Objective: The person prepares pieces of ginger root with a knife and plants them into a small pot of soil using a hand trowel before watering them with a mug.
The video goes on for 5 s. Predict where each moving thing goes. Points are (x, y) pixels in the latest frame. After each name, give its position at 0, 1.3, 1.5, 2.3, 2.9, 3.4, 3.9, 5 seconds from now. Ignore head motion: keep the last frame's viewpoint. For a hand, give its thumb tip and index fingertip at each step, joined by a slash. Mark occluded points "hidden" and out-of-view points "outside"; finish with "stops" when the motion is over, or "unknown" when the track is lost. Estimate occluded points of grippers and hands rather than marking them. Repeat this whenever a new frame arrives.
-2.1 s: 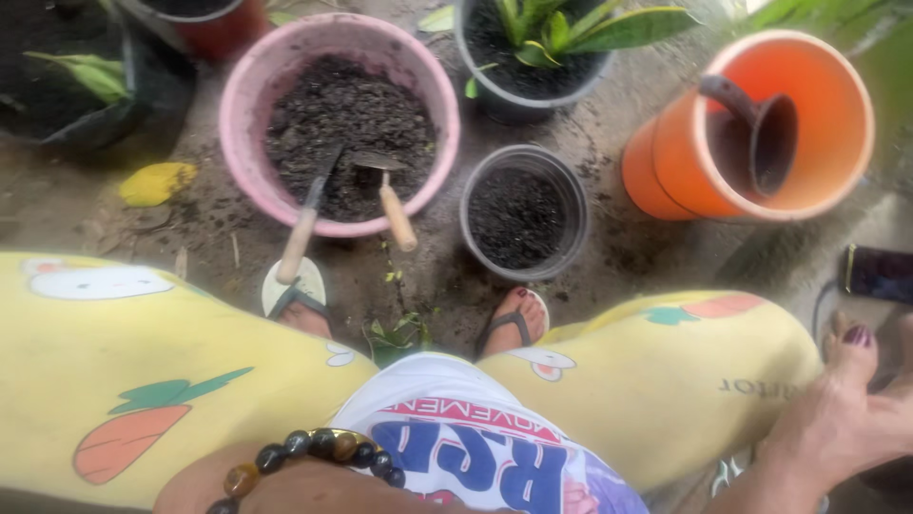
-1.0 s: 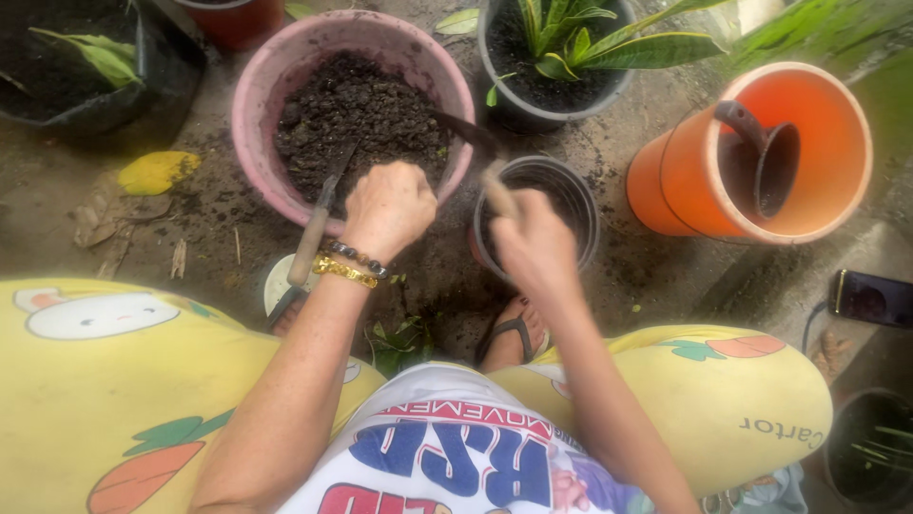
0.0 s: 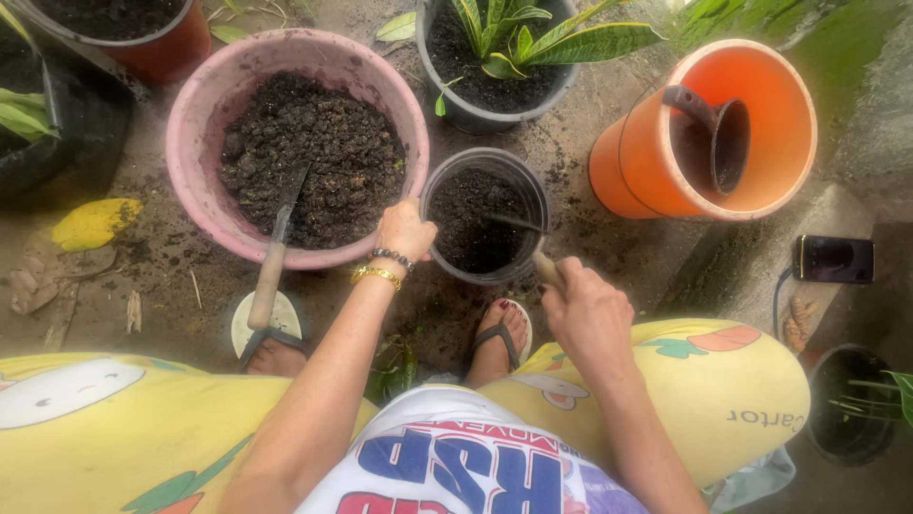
small wooden-handled trowel with angled blade: (539, 253) (511, 237) (497, 242) (509, 258) (503, 232) (510, 237) (518, 254) (518, 254)
left hand: (425, 223)/(420, 215) (433, 220)/(427, 221) (429, 221)/(427, 218) (433, 220)/(428, 218) (434, 218)/(427, 211) (438, 219)/(427, 205) (437, 209)/(427, 211) (413, 190)/(405, 172)
right hand: (552, 286)/(561, 277) (518, 260)/(527, 255) (499, 269)/(508, 259) (515, 277)/(522, 270) (509, 257)/(520, 247) (512, 271)/(511, 247) (582, 270)/(604, 243) (759, 441)/(767, 444)

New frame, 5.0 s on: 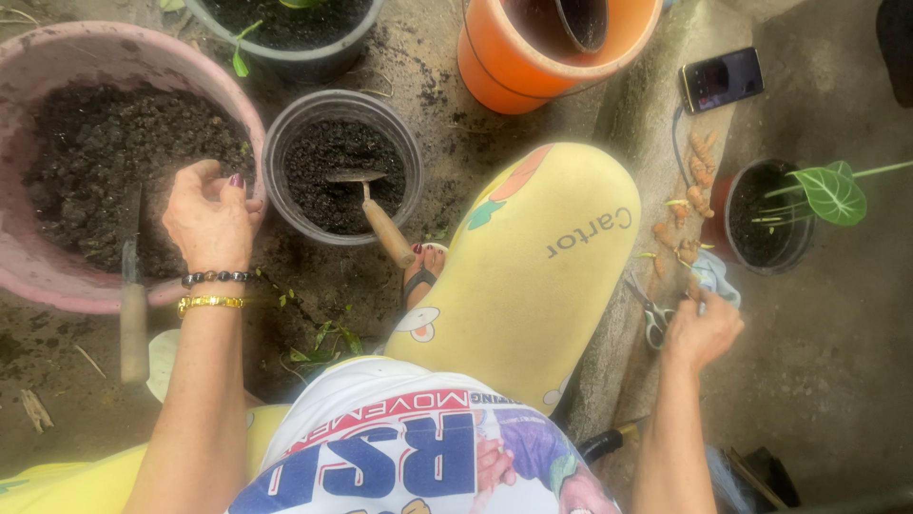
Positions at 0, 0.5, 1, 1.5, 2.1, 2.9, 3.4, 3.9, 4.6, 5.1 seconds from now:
small wooden-handled trowel with angled blade: (371, 207) (371, 207) (371, 207) (371, 207) (370, 199) (392, 221) stops
long knife with black handle: (613, 438) (613, 438) (613, 438) (613, 438) (613, 438) (613, 438) (613, 438) (613, 438) (623, 420) (648, 387)
knobby ginger piece with pale sprout: (690, 286) (607, 147) (348, 153) (307, 149) (298, 152) (351, 171) (370, 171) (437, 186) (578, 195) (698, 284)
left hand: (234, 182)/(217, 165) (276, 157)/(281, 143) (335, 175)/(341, 151) (290, 162)/(281, 138) (285, 163)/(275, 141) (336, 181)/(338, 165) (366, 186)/(362, 163) (422, 193)/(418, 175) (567, 202)/(561, 175) (692, 286)/(684, 273)
right hand: (691, 293)/(699, 293) (618, 182)/(605, 157) (359, 177)/(339, 149) (398, 198)/(417, 162) (385, 235)/(391, 210) (363, 184)/(358, 171) (389, 183)/(382, 167) (579, 281)/(593, 246) (606, 421)/(606, 437) (637, 421)/(644, 414)

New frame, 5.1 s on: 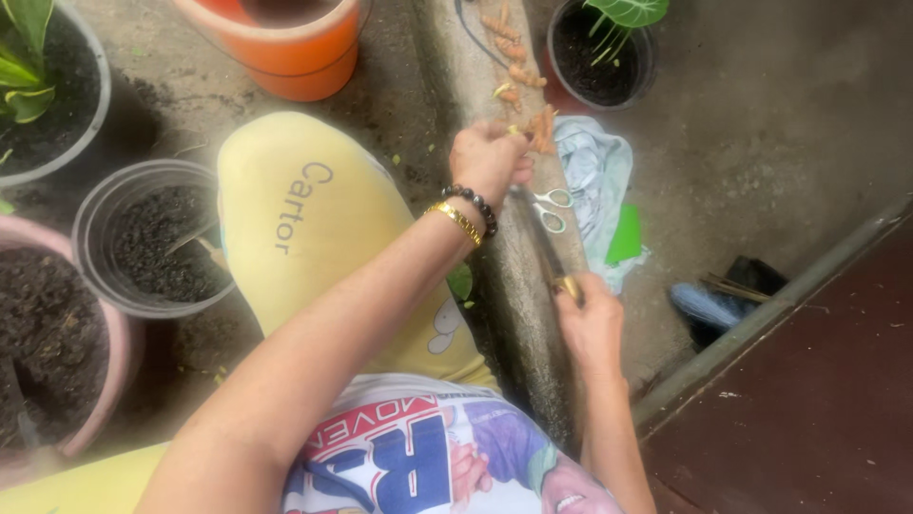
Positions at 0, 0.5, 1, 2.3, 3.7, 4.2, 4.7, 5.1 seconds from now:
long knife with black handle: (551, 257) (553, 247) (545, 265) (532, 246) (525, 249) (521, 249) (532, 261) (566, 280)
knobby ginger piece with pale sprout: (531, 133) (501, 197) (501, 201) (503, 203) (503, 205) (502, 207) (486, 197) (464, 136)
left hand: (523, 139)/(516, 130) (499, 207)/(485, 194) (491, 213)/(485, 201) (494, 206)/(486, 200) (497, 206)/(488, 202) (498, 206)/(486, 203) (490, 197)/(473, 196) (439, 159)/(435, 143)
right hand: (565, 292)/(571, 281) (560, 281)/(566, 273) (553, 298)/(561, 291) (544, 287)/(551, 279) (533, 289)/(544, 293) (523, 290)/(536, 294) (528, 300)/(540, 308) (560, 319)/(578, 321)

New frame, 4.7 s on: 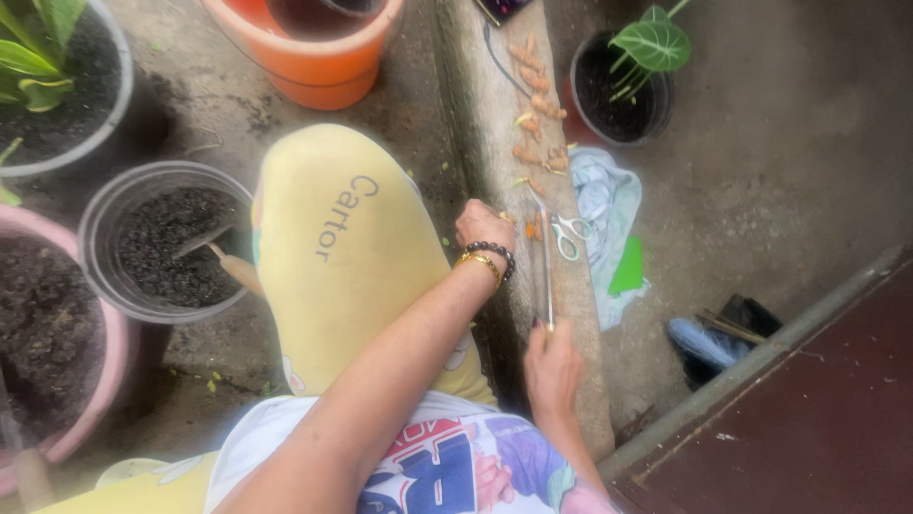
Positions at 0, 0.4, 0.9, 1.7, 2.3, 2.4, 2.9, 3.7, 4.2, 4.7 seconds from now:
small wooden-handled trowel with angled blade: (220, 254) (220, 254) (220, 254) (172, 223) (190, 256) (187, 255) (178, 248) (180, 245) (180, 243) (178, 227)
long knife with black handle: (546, 286) (578, 308) hidden hidden hidden hidden (501, 323) stops
knobby ginger piece with pale sprout: (508, 218) (487, 164) outside outside (48, 270) (55, 265) (101, 242) (115, 235) (117, 234) (105, 233)
left hand: (511, 219)/(495, 216) (478, 177)/(475, 162) outside (62, 262)/(63, 263) (97, 257)/(100, 257) (105, 253)/(107, 251) (131, 233)/(134, 235) (146, 234)/(137, 229) (153, 231)/(138, 226) (129, 233)/(123, 231)
right hand: (538, 323)/(549, 333) (566, 346)/(584, 351) (498, 251)/(507, 230) (196, 238)/(206, 217) (231, 288)/(206, 264) (232, 289)/(206, 262) (230, 288)/(198, 254) (227, 270)/(204, 247) (235, 262)/(228, 241) (227, 253)/(220, 234)

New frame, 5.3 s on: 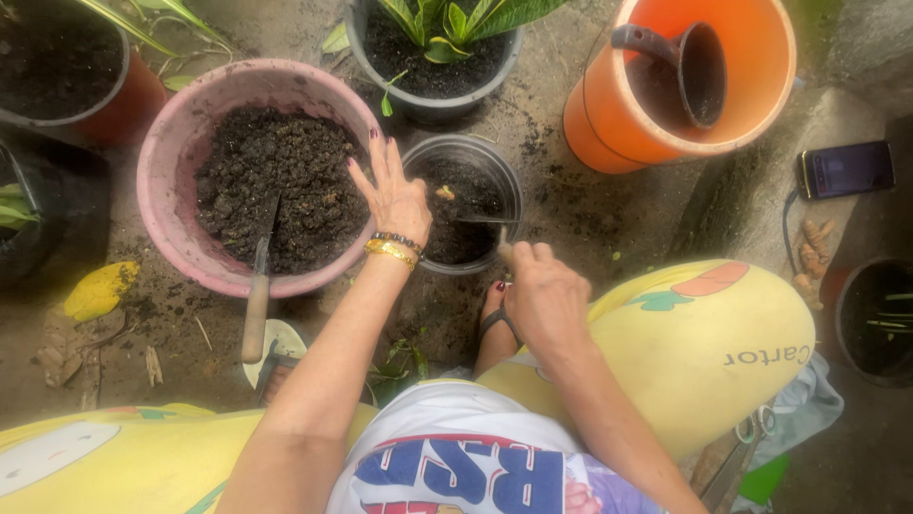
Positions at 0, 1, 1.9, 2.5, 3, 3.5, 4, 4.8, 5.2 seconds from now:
small wooden-handled trowel with angled blade: (504, 243) (480, 249) (504, 274) (504, 274) (504, 274) (504, 274) (499, 253) (480, 249) (512, 247)
small ginger piece with long green sprout: hidden hidden hidden (829, 316) (624, 230) (458, 159) (434, 193) (439, 204) (442, 206)
left hand: (417, 199)/(416, 198) (421, 178)/(418, 178) (440, 161)/(434, 160) (465, 150)/(464, 145) (589, 236)/(595, 211) (449, 163)/(455, 153) (428, 189)/(431, 188) (424, 199)/(431, 196) (423, 203)/(433, 197)
right hand: (513, 277)/(509, 250) (496, 302)/(489, 260) (743, 353)/(751, 345) (813, 333)/(822, 325) (610, 261)/(598, 241) (502, 275)/(530, 240) (502, 286)/(510, 258) (486, 270)/(491, 257) (518, 282)/(526, 250)

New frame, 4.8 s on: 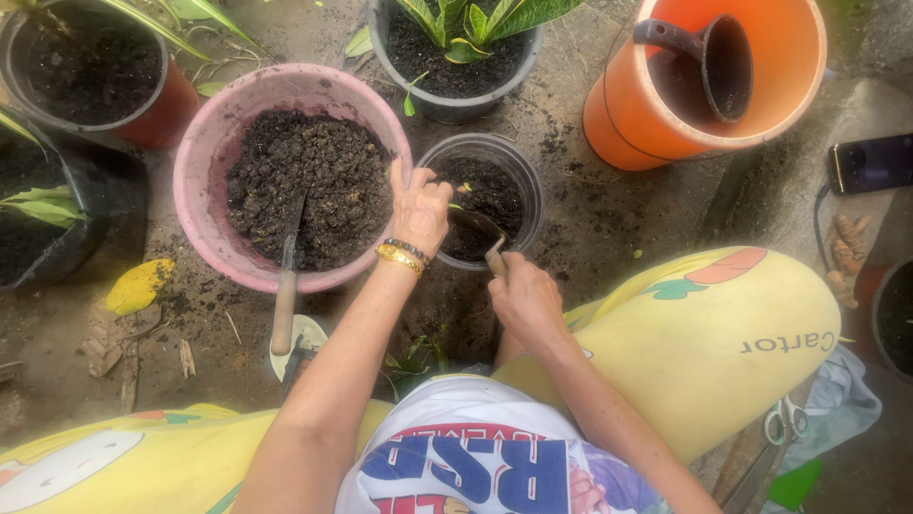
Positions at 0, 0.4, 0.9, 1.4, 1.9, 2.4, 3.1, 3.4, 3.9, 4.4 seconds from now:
small wooden-handled trowel with angled blade: (494, 253) (526, 252) (501, 254) (513, 256) (493, 264) (530, 253) (545, 214) (538, 189) (522, 174) (533, 176)
small stubby ginger piece: (856, 343) (856, 343) (856, 343) (856, 343) (856, 343) (856, 343) (856, 343) (856, 343) (834, 320) (819, 305)
left hand: (439, 201)/(446, 199) (439, 205)/(449, 199) (436, 206)/(446, 195) (435, 201)/(440, 194) (436, 200)/(434, 198) (448, 196)/(440, 185) (536, 220)/(519, 238) (519, 200)/(517, 203) (494, 183)/(491, 185) (511, 187)/(504, 185)
right hand: (499, 274)/(505, 260) (531, 286)/(540, 254) (510, 299)/(511, 258) (519, 302)/(523, 262) (502, 301)/(500, 270) (521, 293)/(537, 259) (523, 262)/(560, 215) (626, 281)/(653, 232) (774, 322)/(778, 310) (807, 311)/(816, 308)

